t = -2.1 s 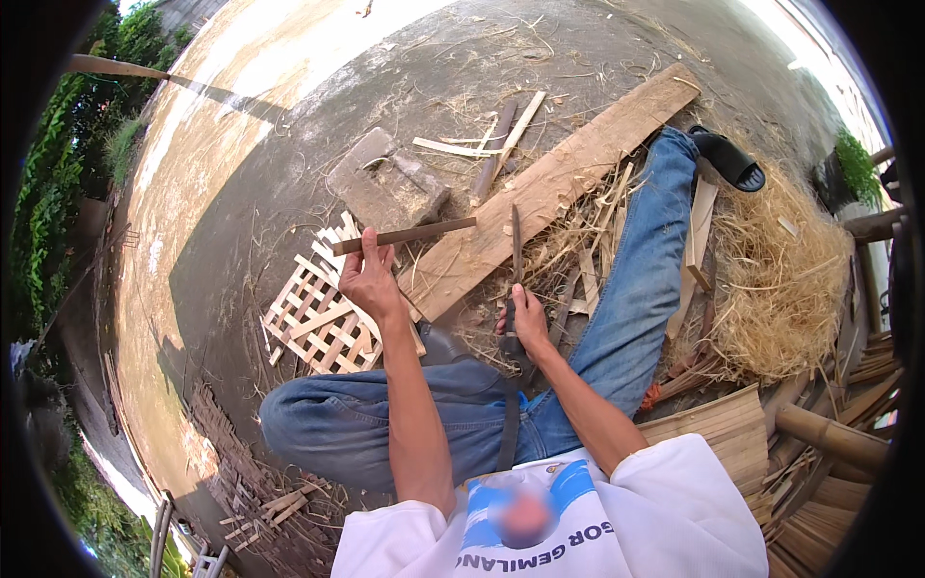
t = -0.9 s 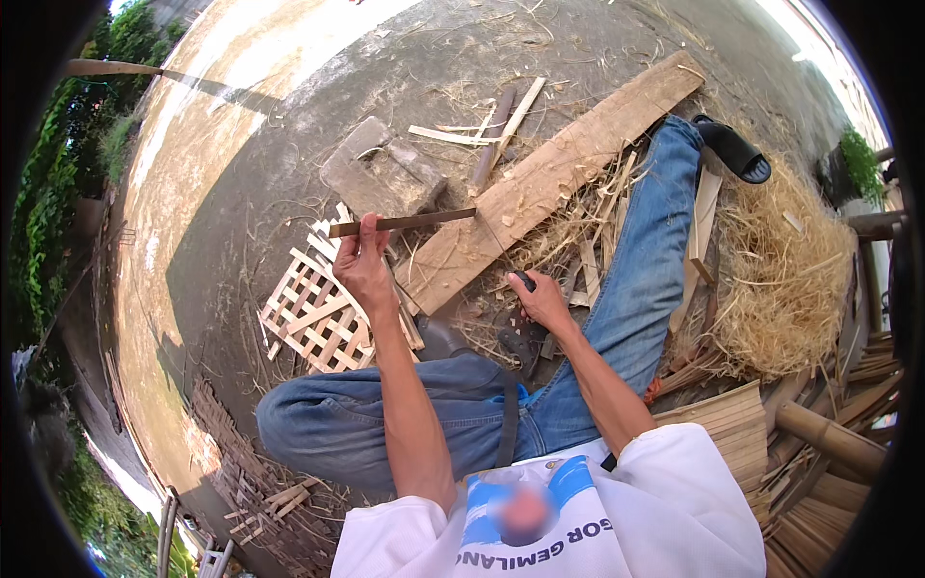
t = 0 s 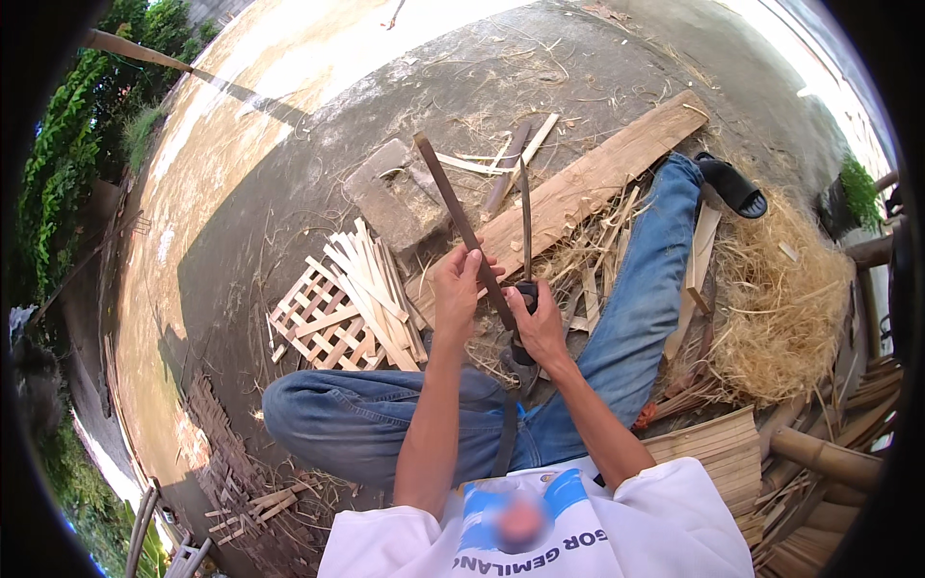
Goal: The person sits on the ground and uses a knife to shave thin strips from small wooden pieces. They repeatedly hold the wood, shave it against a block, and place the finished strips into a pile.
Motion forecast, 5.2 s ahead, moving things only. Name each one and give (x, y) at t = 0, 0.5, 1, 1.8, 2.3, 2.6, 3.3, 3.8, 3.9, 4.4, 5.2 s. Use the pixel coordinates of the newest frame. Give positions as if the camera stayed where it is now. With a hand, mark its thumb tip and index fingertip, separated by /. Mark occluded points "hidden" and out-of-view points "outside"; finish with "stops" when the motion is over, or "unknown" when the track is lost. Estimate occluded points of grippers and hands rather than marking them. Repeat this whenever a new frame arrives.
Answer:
knife with black handle: (528, 260) (502, 273) (510, 262) (553, 235) (556, 255) (591, 230) (494, 291) (497, 289) (485, 298) (514, 285) (512, 290)
narrow bamboo strip with one dark face: (467, 234) (484, 263) (490, 288) (486, 301) (473, 308) (458, 299) (424, 268) stops
left hand: (480, 253)/(482, 243) (489, 279)/(486, 256) (492, 310)/(487, 284) (485, 323)/(481, 299) (470, 331)/(472, 301) (458, 301)/(454, 292) (429, 266)/(433, 259) stops
right hand: (511, 290)/(525, 282) (533, 294)/(542, 292) (541, 281)/(552, 283) (573, 262)/(585, 260) (584, 269)/(598, 261) (587, 259)/(603, 258) (495, 317)/(509, 321) (503, 319)/(516, 324) (505, 317)/(517, 322) (512, 313)/(526, 316) (522, 312)/(539, 311)

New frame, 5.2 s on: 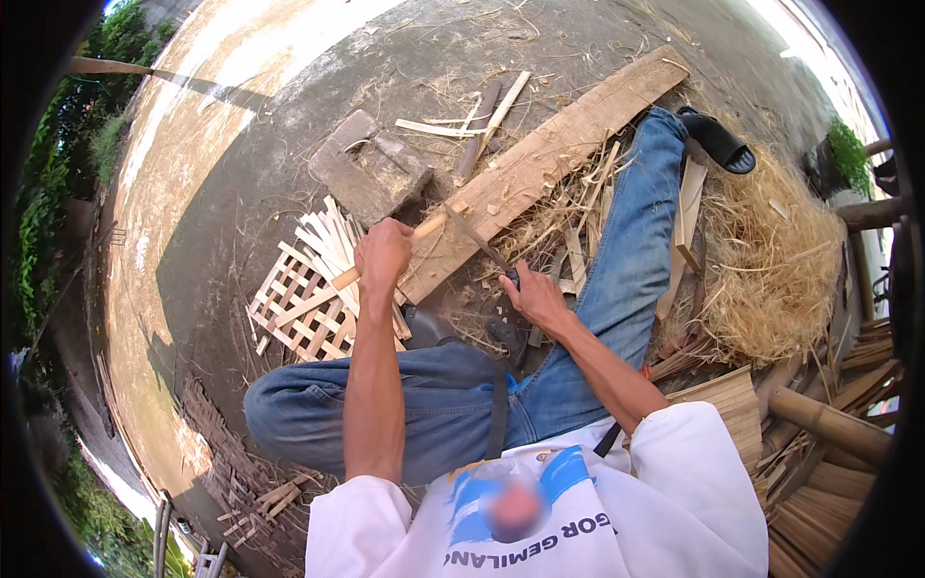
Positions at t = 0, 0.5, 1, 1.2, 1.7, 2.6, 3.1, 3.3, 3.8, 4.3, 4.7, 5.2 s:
knife with black handle: (493, 256) (507, 228) (502, 231) (514, 233) (432, 245) (433, 243) (471, 252) (488, 249) (492, 251) (490, 248) (549, 234) (537, 242)
narrow bamboo strip with one dark face: (400, 244) (417, 195) (419, 213) (410, 187) (400, 191) (400, 185) (394, 184) (384, 187) (344, 247) (352, 272) hidden hidden
left hand: (405, 242)/(408, 231) (406, 189)/(425, 177) (374, 167)/(381, 157) (367, 163)/(367, 152) (368, 175)/(372, 166) (376, 179)/(349, 158) (373, 177)/(348, 159) (365, 177)/(338, 162) (291, 197)/(292, 188) (322, 221)/(298, 214) (441, 219)/(437, 215) (472, 177)/(458, 169)
right hand: (505, 278)/(523, 277) (484, 254)/(495, 263) (487, 278)/(505, 267) (497, 264)/(520, 252) (439, 278)/(451, 281) (440, 274)/(451, 278) (472, 276)/(480, 286) (483, 271)/(492, 283) (488, 273)/(495, 284) (488, 270)/(494, 284) (535, 250)/(528, 265) (526, 256)/(521, 274)

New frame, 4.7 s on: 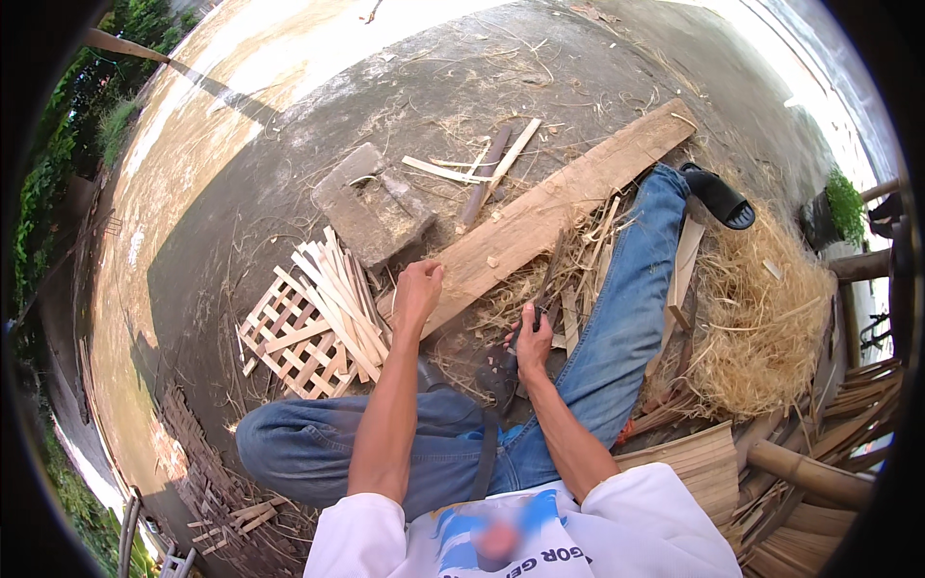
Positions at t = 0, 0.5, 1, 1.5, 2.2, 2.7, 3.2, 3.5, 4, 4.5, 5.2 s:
knife with black handle: (545, 289) (532, 296) (530, 296) (531, 298) (573, 220) (494, 267) (497, 282) (497, 278) (513, 306) (449, 225) (439, 229)
wide bamboo strip with one dark face: (512, 155) (512, 155) (512, 155) (507, 160) (553, 205) (464, 269) (456, 280) (443, 271) (403, 237) (432, 247) (436, 243)
left hand: (440, 266)/(436, 261) (473, 223)/(460, 213) (462, 202)/(452, 199) (483, 212)/(474, 211) (504, 307)/(498, 308) (446, 232)/(442, 220) (433, 242)/(436, 233) (421, 234)/(422, 226) (376, 222)/(369, 218) (419, 231)/(412, 219) (429, 234)/(425, 222)
right hand: (529, 304)/(522, 317) (520, 310)/(514, 326) (516, 310)/(511, 322) (513, 313)/(513, 320) (533, 237)/(543, 243) (468, 316)/(482, 304) (468, 330)/(478, 317) (471, 319)/(482, 310) (500, 331)/(504, 340) (448, 270)/(445, 234) (437, 263)/(440, 210)

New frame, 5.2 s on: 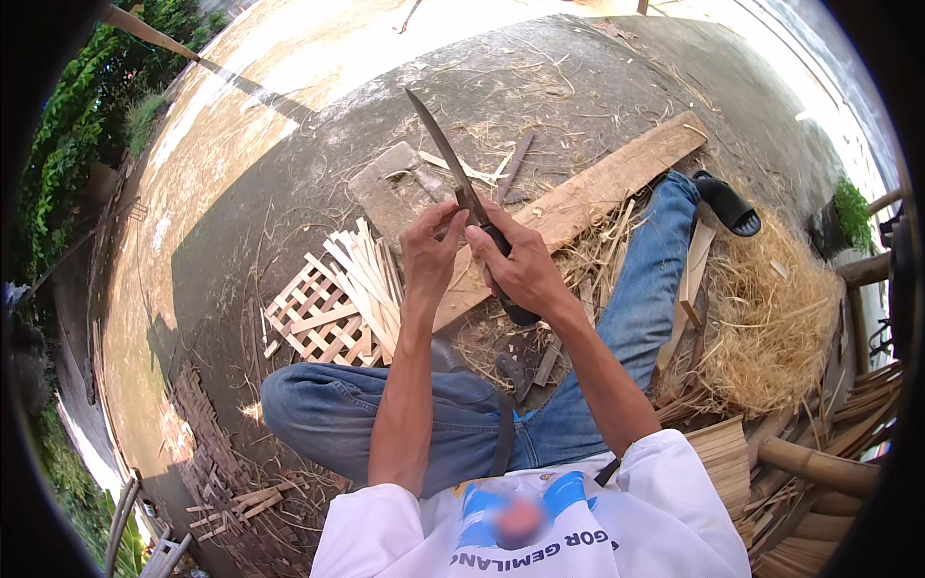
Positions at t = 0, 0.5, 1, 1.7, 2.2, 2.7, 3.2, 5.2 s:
knife with black handle: (474, 205) (476, 217) (468, 239) (493, 293) (513, 303) (496, 286) (458, 276) (496, 298)
wide bamboo strip with one dark face: (470, 221) (474, 230) (472, 223) (458, 226) (478, 185) (457, 150) (438, 230) (432, 233)
thin pale bamboo sliver: hidden hidden hidden (448, 251) (458, 227) (493, 181) (506, 180) (506, 180)
left hand: (463, 216)/(459, 206) (468, 81)/(468, 58) (458, 190)/(457, 186) (442, 203)/(435, 201) (466, 141)/(457, 142) (408, 105)/(411, 98) (400, 207)/(399, 205) (401, 213)/(382, 203)
right hand: (472, 233)/(475, 191) (470, 246)/(480, 197) (473, 273)/(487, 249) (496, 322)/(509, 317) (512, 334)/(525, 337) (489, 313)/(498, 321) (467, 308)/(466, 321) (495, 318)/(497, 331)

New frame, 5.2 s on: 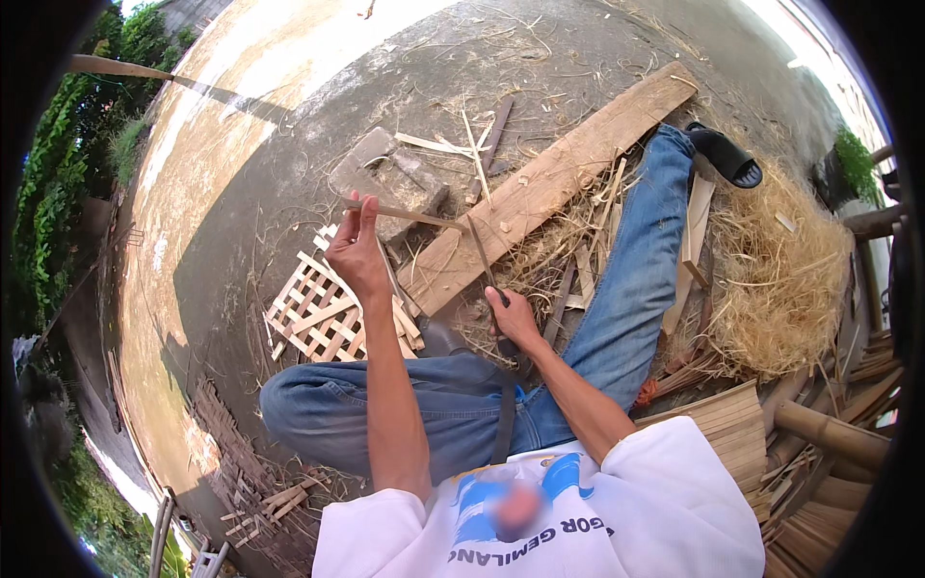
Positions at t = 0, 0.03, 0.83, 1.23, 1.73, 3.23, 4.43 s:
knife with black handle: (487, 270) (490, 267) (544, 170) (499, 250) (526, 227) (497, 258) (452, 266)
wide bamboo strip with one dark face: (406, 215) (410, 211) (486, 244) (480, 268) (406, 188) (416, 232) (410, 241)
left hand: (370, 200)/(352, 193) (387, 203)/(368, 196) (489, 260)/(488, 250) (495, 264)/(489, 243) (417, 190)/(416, 179) (350, 228)/(381, 244) (337, 237)/(368, 249)
right hand: (488, 291)/(493, 304) (486, 291)/(492, 302) (559, 199)/(571, 202) (533, 263)/(546, 263) (524, 261)/(537, 262) (492, 287)/(505, 296) (465, 296)/(477, 297)

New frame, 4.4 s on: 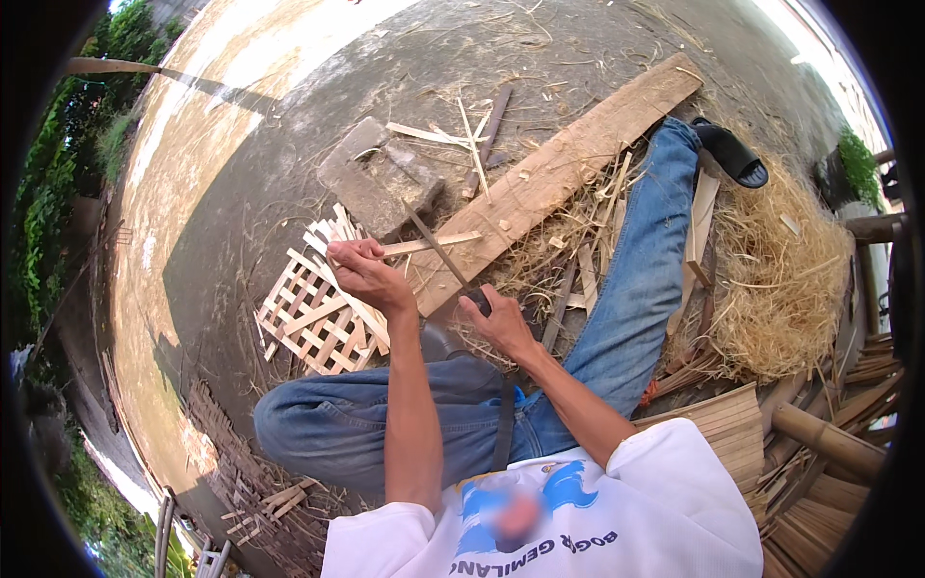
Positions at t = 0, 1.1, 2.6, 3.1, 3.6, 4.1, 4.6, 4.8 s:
knife with black handle: (452, 267) (499, 264) (518, 241) (569, 192) (587, 150) (538, 216) (523, 269) (517, 236)
wide bamboo strip with one dark face: (409, 247) (414, 234) (497, 282) (488, 302) (534, 256) (411, 211) (437, 220) (438, 219)
left hand: (330, 244)/(364, 255) (346, 208)/(376, 233) (503, 305)/(508, 295) (496, 321)/(499, 307) (522, 267)/(506, 228) (415, 196)/(408, 181) (440, 210)/(427, 193) (444, 206)/(434, 187)
right hand: (466, 300)/(478, 300) (494, 286)/(502, 297) (540, 265)/(549, 259) (563, 214)/(568, 225) (551, 176)/(550, 185) (516, 247)/(519, 242) (514, 288)/(514, 287) (507, 262)/(502, 245)

